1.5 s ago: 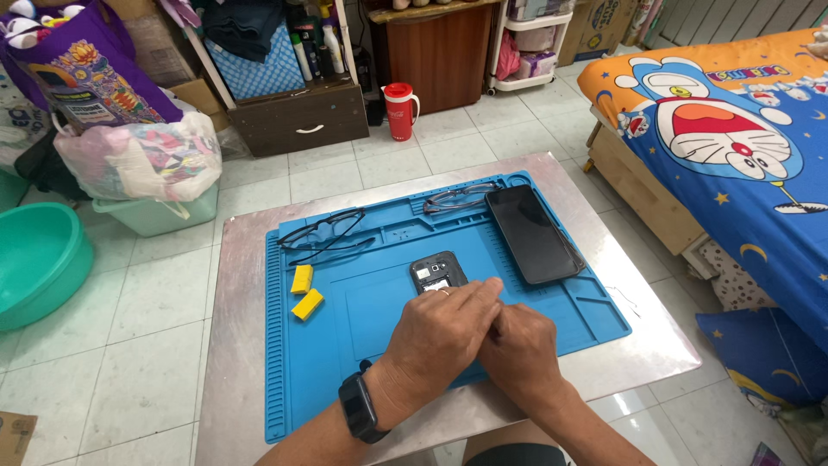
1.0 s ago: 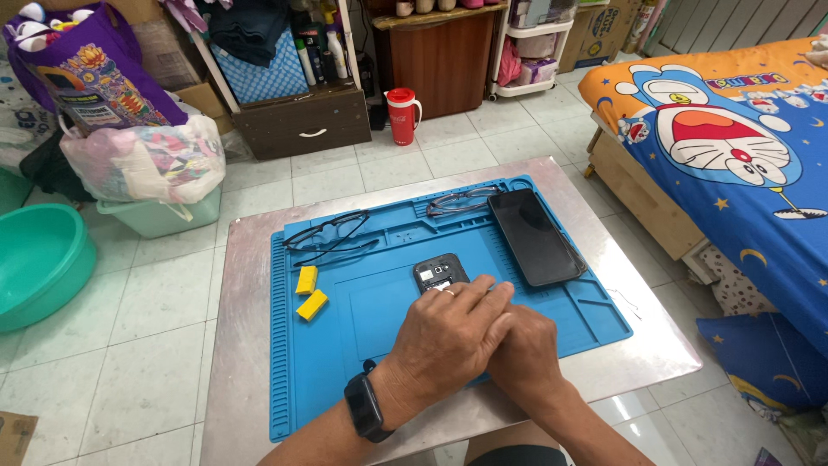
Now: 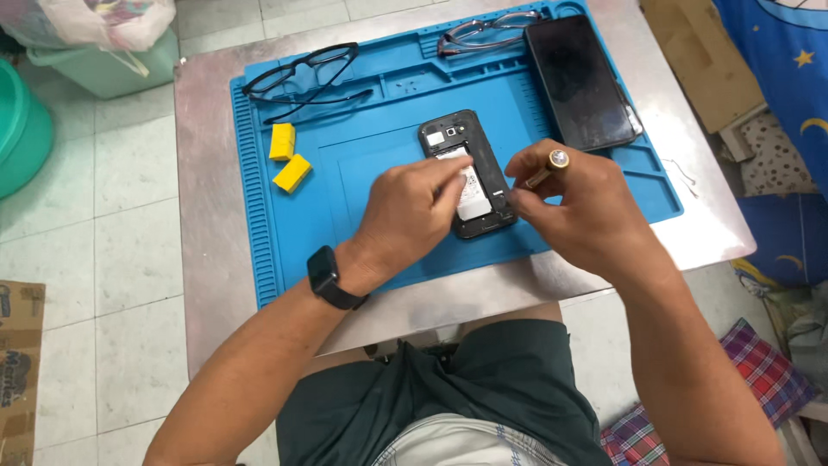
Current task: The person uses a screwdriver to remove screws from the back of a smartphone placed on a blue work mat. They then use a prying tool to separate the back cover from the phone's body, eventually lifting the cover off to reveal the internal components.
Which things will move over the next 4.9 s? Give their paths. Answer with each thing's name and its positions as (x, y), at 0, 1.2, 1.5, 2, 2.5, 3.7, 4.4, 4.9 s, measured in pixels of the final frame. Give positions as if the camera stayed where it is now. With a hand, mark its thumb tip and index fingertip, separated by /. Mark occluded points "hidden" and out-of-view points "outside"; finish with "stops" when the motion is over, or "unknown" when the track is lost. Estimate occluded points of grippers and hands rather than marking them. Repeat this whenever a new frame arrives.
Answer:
gold precision screwdriver: (546, 170) (520, 181) (518, 196) (521, 205) hidden (582, 201) (564, 202) (561, 205)
left hand: (462, 178)/(475, 158) (507, 203)/(487, 218) (498, 203)/(480, 224) (503, 213)/(482, 220) (501, 213)/(485, 220) (483, 217)/(485, 221) (483, 193)/(480, 200) (483, 193)/(483, 199)
right hand: (519, 193)/(509, 178) (493, 185)/(502, 155) (509, 193)/(510, 175) (507, 192)/(499, 169) (516, 190)/(514, 170) (605, 187)/(614, 173) (582, 187)/(588, 177) (578, 189)/(582, 180)

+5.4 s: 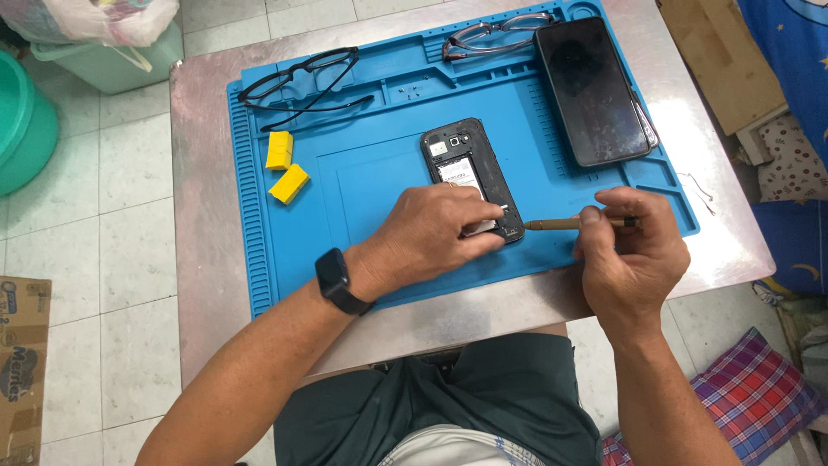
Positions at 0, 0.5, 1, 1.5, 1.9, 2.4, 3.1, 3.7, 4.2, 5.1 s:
gold precision screwdriver: (576, 224) (581, 222) (591, 221) (587, 223) (582, 225) (594, 208) (548, 223) (525, 231) (509, 227) (498, 210)
left hand: (499, 241)/(501, 213) (504, 220)/(496, 232) (414, 78)/(393, 81) (410, 69)/(401, 71) (409, 78)/(405, 88) (404, 171)/(389, 185) (437, 215)/(451, 197) (468, 254)/(466, 229) (466, 253)/(464, 228) (461, 256)/(464, 234)
right hand: (594, 208)/(603, 199) (599, 206)/(610, 200) (612, 209)/(619, 197) (607, 210)/(614, 197) (607, 213)/(612, 197) (623, 200)/(615, 186) (582, 203)/(574, 206) (552, 206)/(531, 217) (518, 218)/(495, 200) (475, 218)/(465, 180)

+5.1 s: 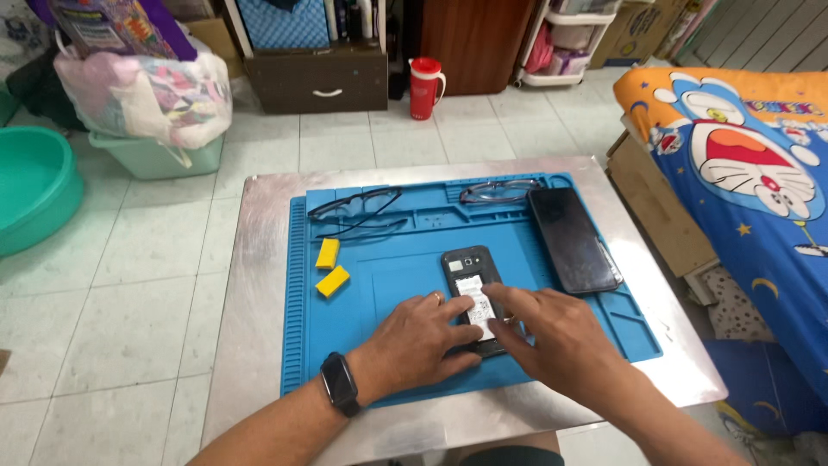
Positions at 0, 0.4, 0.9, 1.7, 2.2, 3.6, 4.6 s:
left hand: (475, 358)/(478, 338) (482, 372)/(487, 335) (487, 388)/(488, 334) (483, 378)/(488, 316) (482, 378)/(486, 312) (479, 376)/(481, 320) (496, 357)/(498, 339)
right hand: (492, 325)/(487, 293) (505, 323)/(476, 290) (505, 327)/(483, 304) (495, 314)/(504, 288) (517, 325)/(494, 315) (503, 328)/(486, 308) (518, 323)/(497, 286)

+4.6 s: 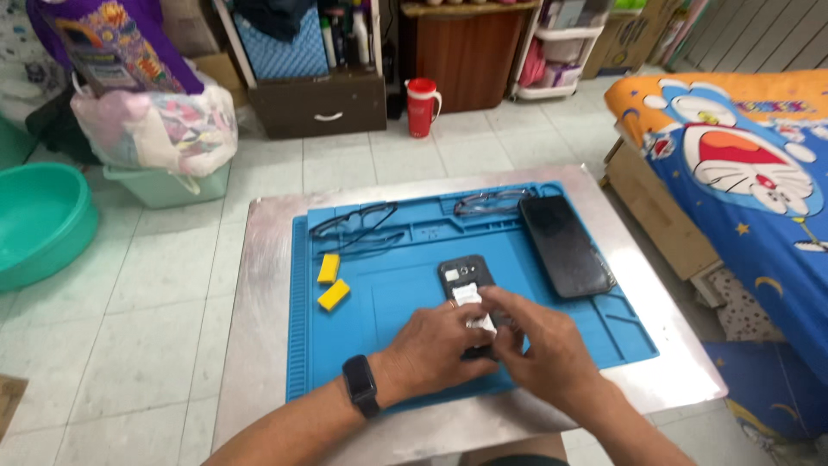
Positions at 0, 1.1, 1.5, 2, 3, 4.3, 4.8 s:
gold precision screwdriver: hidden (514, 348) (514, 338) (529, 338) (540, 342) (546, 330) (547, 329)
left hand: (490, 364)/(492, 346) (497, 355)/(502, 353) (500, 355)/(502, 351) (497, 352)/(492, 351) (500, 348)/(488, 352) (483, 353)/(486, 342) (496, 355)/(497, 344)
right hand: (509, 329)/(486, 295) (498, 339)/(488, 315) (497, 335)/(498, 306) (507, 342)/(513, 323) (528, 341)/(525, 326) (546, 321)/(543, 320) (551, 321)/(545, 319)

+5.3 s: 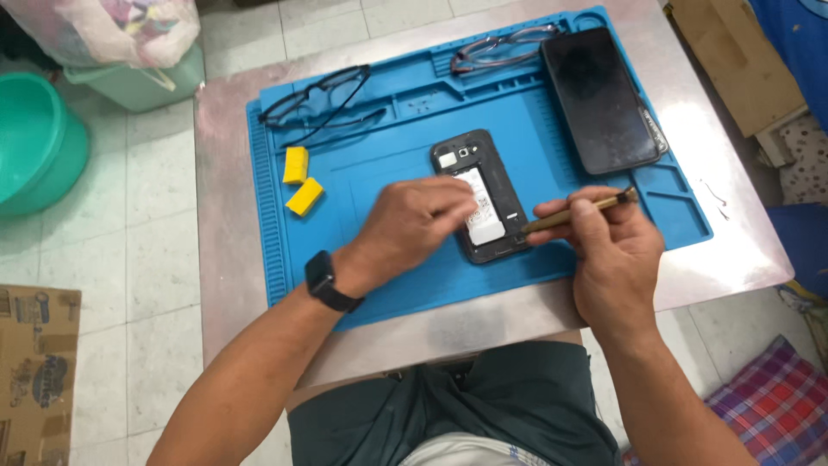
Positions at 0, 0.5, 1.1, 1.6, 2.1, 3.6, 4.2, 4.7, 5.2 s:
gold precision screwdriver: (574, 214) (578, 222) (580, 233) (568, 232) (543, 228) hidden (554, 251) (545, 228) (508, 239)
left hand: (480, 206)/(486, 207) (438, 95)/(435, 104) (432, 145)/(423, 163) (423, 193)/(417, 211) (422, 194)/(438, 168) (430, 188)/(452, 157) (428, 194)/(437, 184) (454, 217)/(462, 212) (453, 219)/(468, 220)
right hand: (581, 203)/(578, 198) (582, 209)/(568, 213) (602, 216)/(566, 223) (556, 226)/(551, 201) (525, 236)/(544, 185) unknown

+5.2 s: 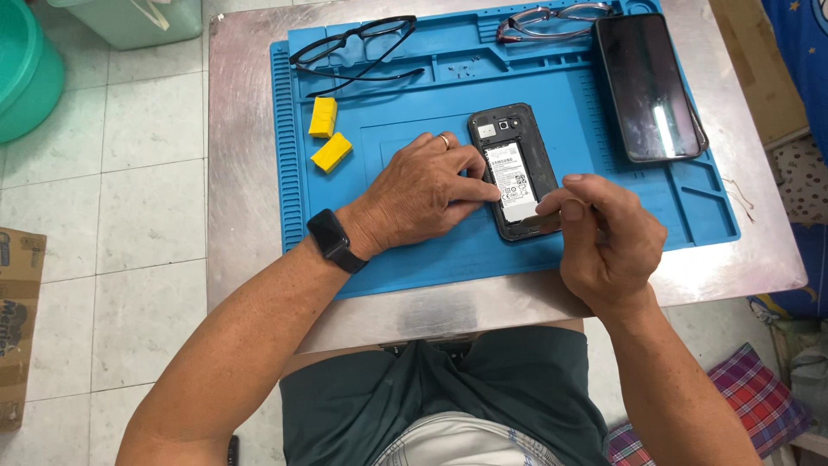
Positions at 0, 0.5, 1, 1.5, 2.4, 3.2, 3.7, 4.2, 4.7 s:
left hand: (480, 195)/(497, 198) (482, 194)/(496, 197) (481, 195)/(494, 197) (482, 197)/(495, 198) (480, 199)/(484, 197) (486, 207)/(493, 206) (485, 205)/(494, 203) (481, 205)/(480, 193) (480, 201)/(488, 204)
right hand: (576, 204)/(569, 181) (578, 205)/(566, 191) (573, 209)/(562, 195) (528, 204)/(531, 191) (523, 213)/(475, 183) (517, 202)/(477, 174) (523, 207)/(478, 183) (508, 211)/(462, 192) (496, 200)/(470, 168)

